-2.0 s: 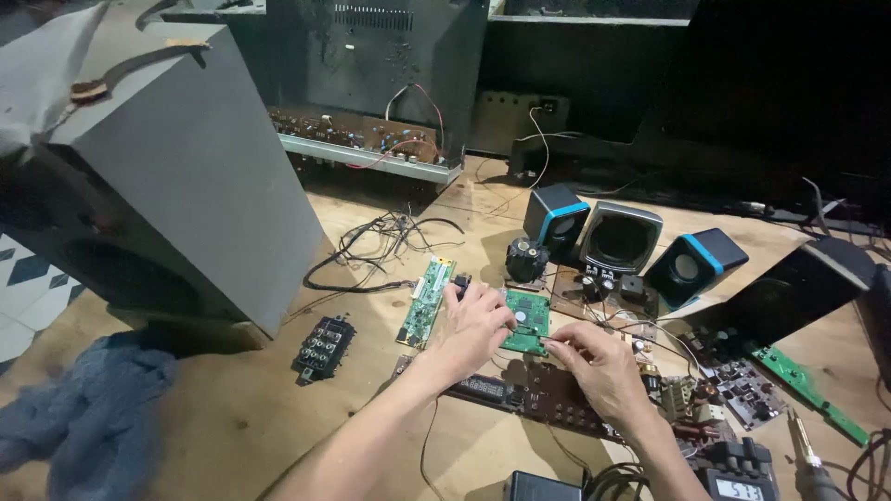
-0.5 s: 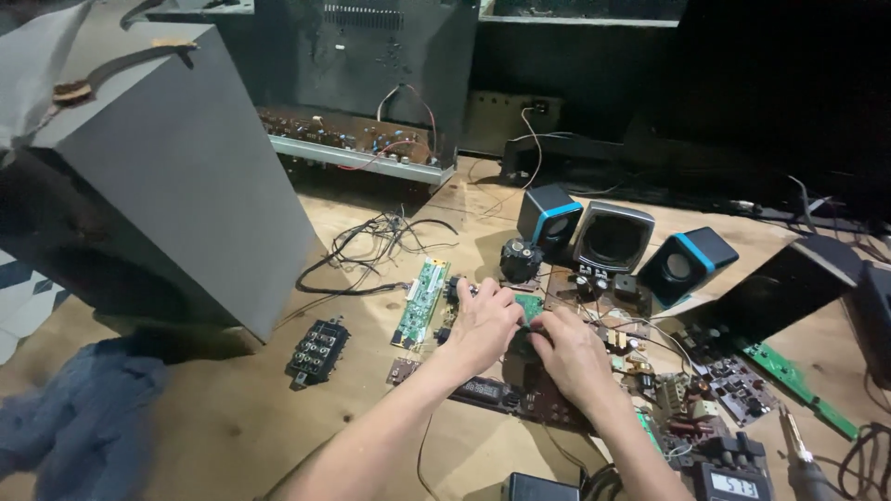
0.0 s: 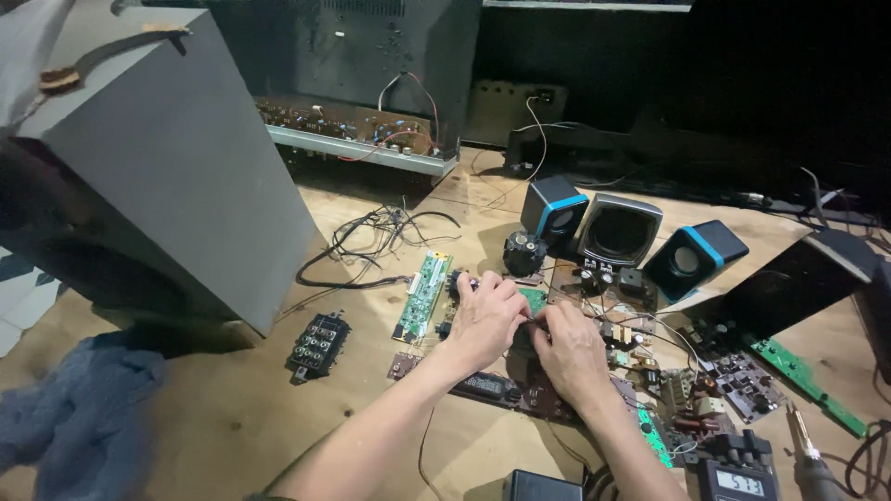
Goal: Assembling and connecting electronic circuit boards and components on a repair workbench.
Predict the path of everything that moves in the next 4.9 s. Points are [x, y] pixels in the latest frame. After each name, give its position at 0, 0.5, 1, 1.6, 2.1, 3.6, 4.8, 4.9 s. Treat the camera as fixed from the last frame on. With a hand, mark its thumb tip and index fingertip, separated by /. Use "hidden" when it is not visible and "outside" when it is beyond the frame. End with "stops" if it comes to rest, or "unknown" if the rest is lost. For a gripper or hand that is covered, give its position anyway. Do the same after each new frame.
right hand: [537, 330]/[541, 324] [536, 327]/[537, 325] [533, 327]/[537, 322] [548, 311]/[544, 316] [535, 318]/[532, 321] [551, 313]/[550, 311] [538, 323]/[540, 325] [541, 324]/[542, 328]

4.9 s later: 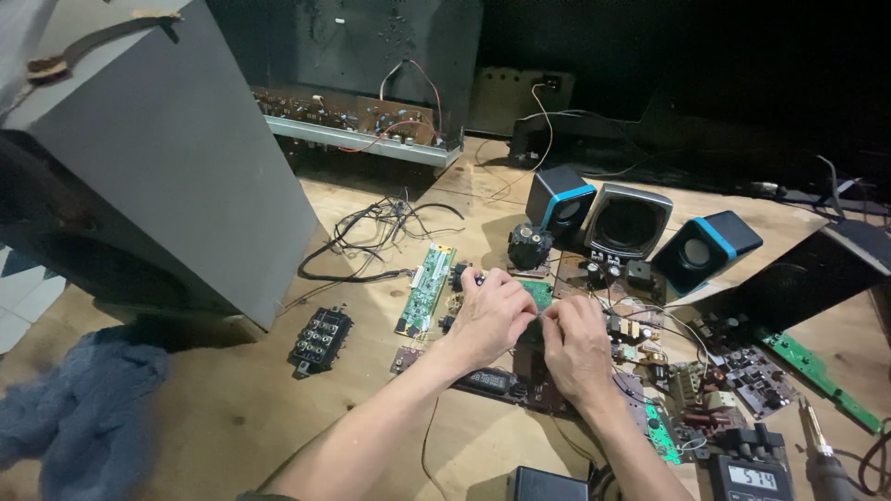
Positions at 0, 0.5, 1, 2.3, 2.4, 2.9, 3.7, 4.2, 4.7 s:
right hand: [546, 318]/[547, 322] [547, 318]/[547, 325] [553, 320]/[554, 322] [563, 307]/[560, 304] [559, 313]/[554, 304] [548, 324]/[546, 321] [550, 325]/[549, 323] [549, 327]/[547, 327] [548, 326]/[539, 318]

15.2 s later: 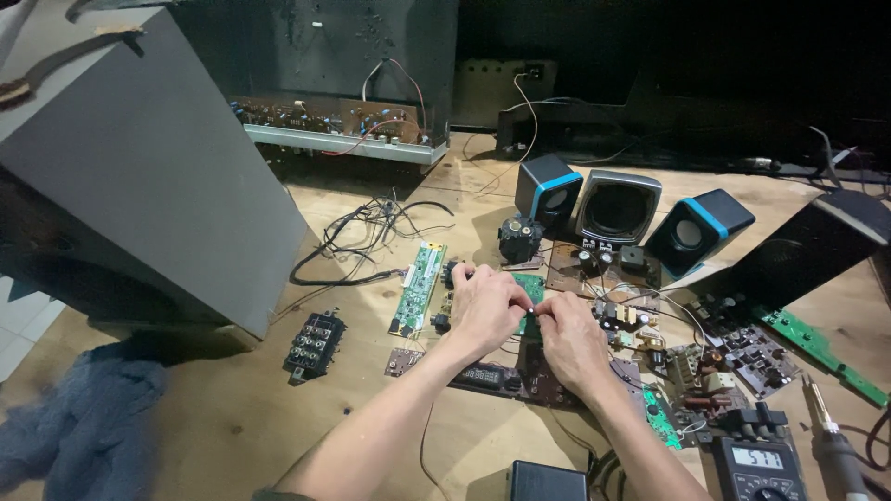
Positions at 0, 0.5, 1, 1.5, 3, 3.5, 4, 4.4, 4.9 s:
left hand: [517, 306]/[526, 313] [523, 307]/[524, 312] [515, 304]/[519, 306] [517, 308]/[518, 310] [522, 310]/[520, 316] [506, 296]/[513, 293] [515, 310]/[515, 314] stops

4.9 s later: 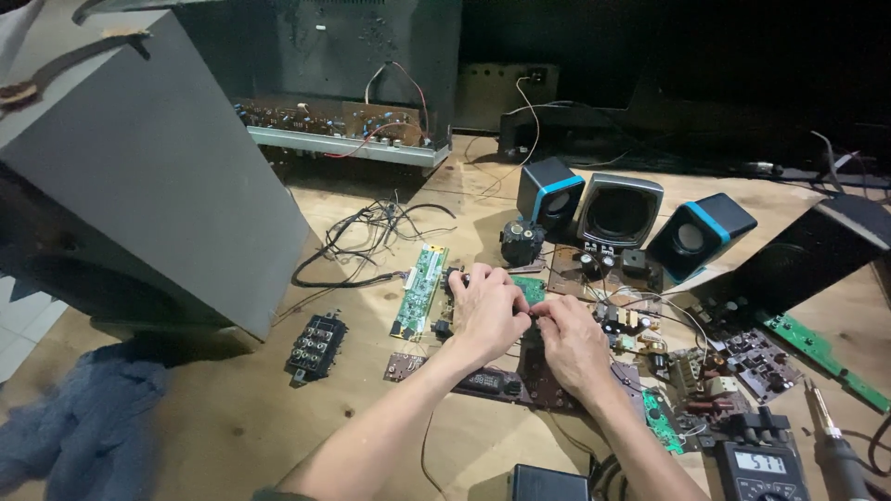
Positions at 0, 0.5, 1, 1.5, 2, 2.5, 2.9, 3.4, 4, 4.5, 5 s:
short thin black wire: [532, 315] [532, 315] [530, 311] [514, 313] [511, 312] [510, 311] [510, 312] [510, 314] [510, 314] [510, 314] [525, 313]
left hand: [519, 318]/[521, 320] [524, 316]/[520, 320] [514, 314]/[521, 309] [490, 298]/[495, 297] [491, 290]/[496, 288] [490, 289]/[490, 286] [483, 287]/[491, 277] [494, 288]/[498, 285] [499, 292]/[500, 294] [492, 288]/[486, 293] [511, 315]/[511, 312]

